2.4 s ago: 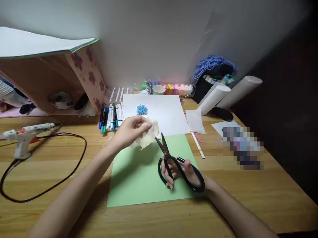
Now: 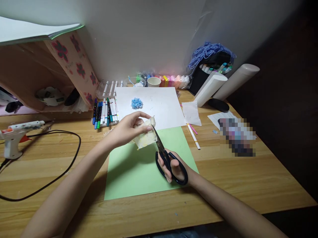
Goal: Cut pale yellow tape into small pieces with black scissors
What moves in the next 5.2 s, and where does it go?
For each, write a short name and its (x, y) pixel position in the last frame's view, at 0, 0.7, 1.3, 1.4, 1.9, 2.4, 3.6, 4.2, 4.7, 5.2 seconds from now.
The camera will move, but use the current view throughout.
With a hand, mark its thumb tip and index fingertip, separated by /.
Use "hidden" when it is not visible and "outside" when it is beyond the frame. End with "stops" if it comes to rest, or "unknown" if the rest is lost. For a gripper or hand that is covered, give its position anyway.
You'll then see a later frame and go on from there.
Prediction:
black scissors: (164, 155) (165, 155) (167, 155) (169, 154) (174, 152) (185, 134) (179, 139) (169, 152) (166, 154) (165, 154)
pale yellow tape sheet: (146, 134) (146, 143) (138, 154) (136, 155) (137, 144) (159, 146) (155, 149) (142, 122) (145, 126) (144, 127)
left hand: (153, 127)/(152, 121) (157, 139)/(156, 128) (149, 148)/(149, 136) (148, 145)/(148, 130) (156, 134)/(156, 132) (158, 144)/(166, 151) (158, 158)/(156, 147) (147, 121)/(145, 120) (152, 126)/(150, 125) (151, 127)/(149, 125)
right hand: (174, 161)/(160, 163) (182, 163)/(159, 164) (178, 161)/(163, 164) (185, 158)/(166, 167) (205, 149)/(169, 164) (168, 141)/(175, 139) (162, 147)/(169, 144) (188, 148)/(160, 161) (183, 159)/(163, 165) (180, 163)/(161, 165)

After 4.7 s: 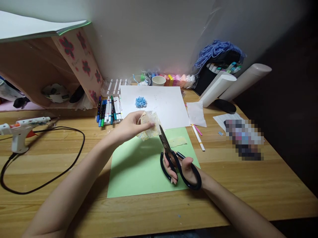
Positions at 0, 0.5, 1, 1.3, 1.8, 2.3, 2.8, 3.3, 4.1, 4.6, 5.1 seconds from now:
black scissors: (170, 154) (169, 154) (171, 153) (171, 153) (171, 153) (170, 154) (175, 150) (188, 141) (183, 144) (167, 161) (167, 154)
pale yellow tape sheet: (150, 126) (149, 126) (153, 131) (153, 133) (154, 135) (154, 137) (152, 135) (156, 143) (157, 143) (149, 128) (148, 126)
left hand: (157, 125)/(155, 124) (156, 126)/(154, 124) (158, 132)/(157, 128) (159, 133)/(158, 130) (160, 135)/(158, 132) (161, 137)/(159, 136) (159, 135)/(158, 133) (165, 145)/(162, 145) (166, 141)/(159, 142) (156, 125)/(150, 127) (156, 123)/(150, 125)
right hand: (189, 161)/(167, 165) (186, 164)/(165, 165) (194, 161)/(164, 165) (188, 163)/(165, 165) (187, 161)/(164, 165) (180, 160)/(163, 164) (195, 139)/(167, 158) (173, 143)/(176, 144) (175, 144)/(171, 146) (185, 163)/(160, 173) (181, 155)/(162, 165)

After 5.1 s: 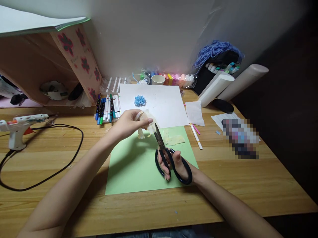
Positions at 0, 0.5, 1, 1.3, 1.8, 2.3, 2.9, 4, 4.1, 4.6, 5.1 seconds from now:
black scissors: (165, 151) (162, 147) (157, 143) (158, 142) (159, 143) (159, 143) (159, 144) (158, 147) (159, 149) (159, 153) (160, 150)
pale yellow tape sheet: (147, 124) (140, 123) (141, 120) (141, 120) (142, 123) (145, 126) (145, 127) (148, 132) (147, 133) (145, 140) (149, 133)
left hand: (155, 121)/(149, 123) (149, 118)/(145, 120) (146, 116)/(141, 121) (147, 117)/(143, 122) (148, 116)/(143, 123) (151, 123)/(148, 128) (151, 116)/(147, 123) (150, 116)/(159, 109) (147, 117)/(159, 106) (146, 122)/(155, 122) (151, 120)/(151, 124)
right hand: (179, 152)/(160, 163) (169, 150)/(160, 157) (172, 140)/(151, 155) (171, 140)/(153, 153) (172, 144)/(154, 153) (173, 144)/(153, 153) (174, 148)/(154, 155) (176, 154)/(153, 158) (178, 155)/(153, 160) (183, 159)/(154, 166) (186, 155)/(154, 162)

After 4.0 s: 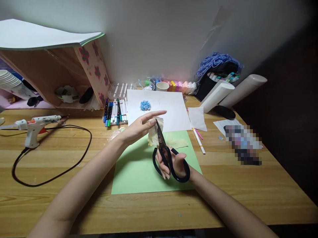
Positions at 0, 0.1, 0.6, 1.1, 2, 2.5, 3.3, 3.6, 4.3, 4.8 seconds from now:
black scissors: (164, 149) (164, 150) (165, 154) (166, 151) (168, 150) (195, 131) (196, 129) (198, 129) (173, 145) (173, 148)
pale yellow tape sheet: (155, 134) (154, 135) (153, 141) (156, 135) (157, 139) (162, 143) (167, 140) (166, 138) (156, 119) (155, 121)
left hand: (157, 119)/(165, 114) (155, 120)/(165, 110) (154, 124)/(162, 125) (158, 123)/(158, 127) (159, 130)/(159, 132) (171, 141)/(163, 137) (169, 139)/(163, 139) (168, 136)/(161, 136) (157, 116)/(149, 119) (160, 117)/(151, 120)
right hand: (181, 155)/(159, 159) (183, 156)/(159, 161) (187, 159)/(159, 166) (191, 156)/(160, 162) (192, 155)/(161, 162) (177, 130)/(181, 133) (180, 133)/(187, 133) (188, 133)/(193, 132) (190, 146)/(167, 160) (193, 142)/(168, 162)

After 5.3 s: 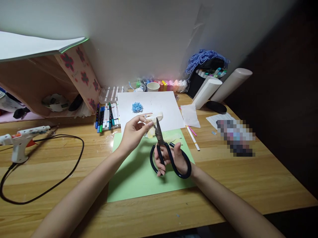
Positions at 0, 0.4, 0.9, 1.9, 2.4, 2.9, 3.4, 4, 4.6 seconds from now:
black scissors: (163, 147) (161, 146) (162, 146) (164, 147) (169, 145) (166, 158) (187, 131) (176, 136) (182, 134)
pale yellow tape sheet: (153, 124) (153, 129) (154, 130) (152, 130) (152, 130) (141, 122) (148, 126) (157, 139) (149, 128)
left hand: (154, 123)/(146, 126) (157, 124)/(150, 127) (159, 125)/(152, 129) (156, 124)/(149, 129) (155, 123)/(148, 128) (141, 113)/(136, 118) (150, 119)/(146, 124) (163, 131)/(156, 132) (151, 121)/(148, 127)
right hand: (181, 143)/(157, 158) (172, 149)/(154, 154) (170, 151)/(155, 155) (181, 145)/(158, 159) (188, 145)/(162, 155) (187, 148)/(164, 174) (165, 137)/(176, 134) (157, 152)/(165, 143) (164, 136)/(171, 138)

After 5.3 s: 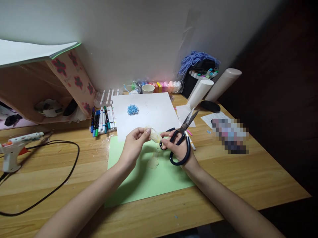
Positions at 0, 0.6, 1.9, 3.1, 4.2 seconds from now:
black scissors: (181, 134) (175, 134) (158, 152) stops
pale yellow tape sheet: (154, 136) (157, 143) (151, 127) (150, 129) hidden
left hand: (152, 129)/(152, 134) (159, 136)/(154, 134) (149, 128)/(142, 119) (150, 128)/(144, 122) (109, 103)/(111, 105)
right hand: (160, 139)/(169, 137) (157, 145)/(164, 142) (170, 150)/(149, 163) (168, 156)/(152, 162) (163, 154)/(155, 164)

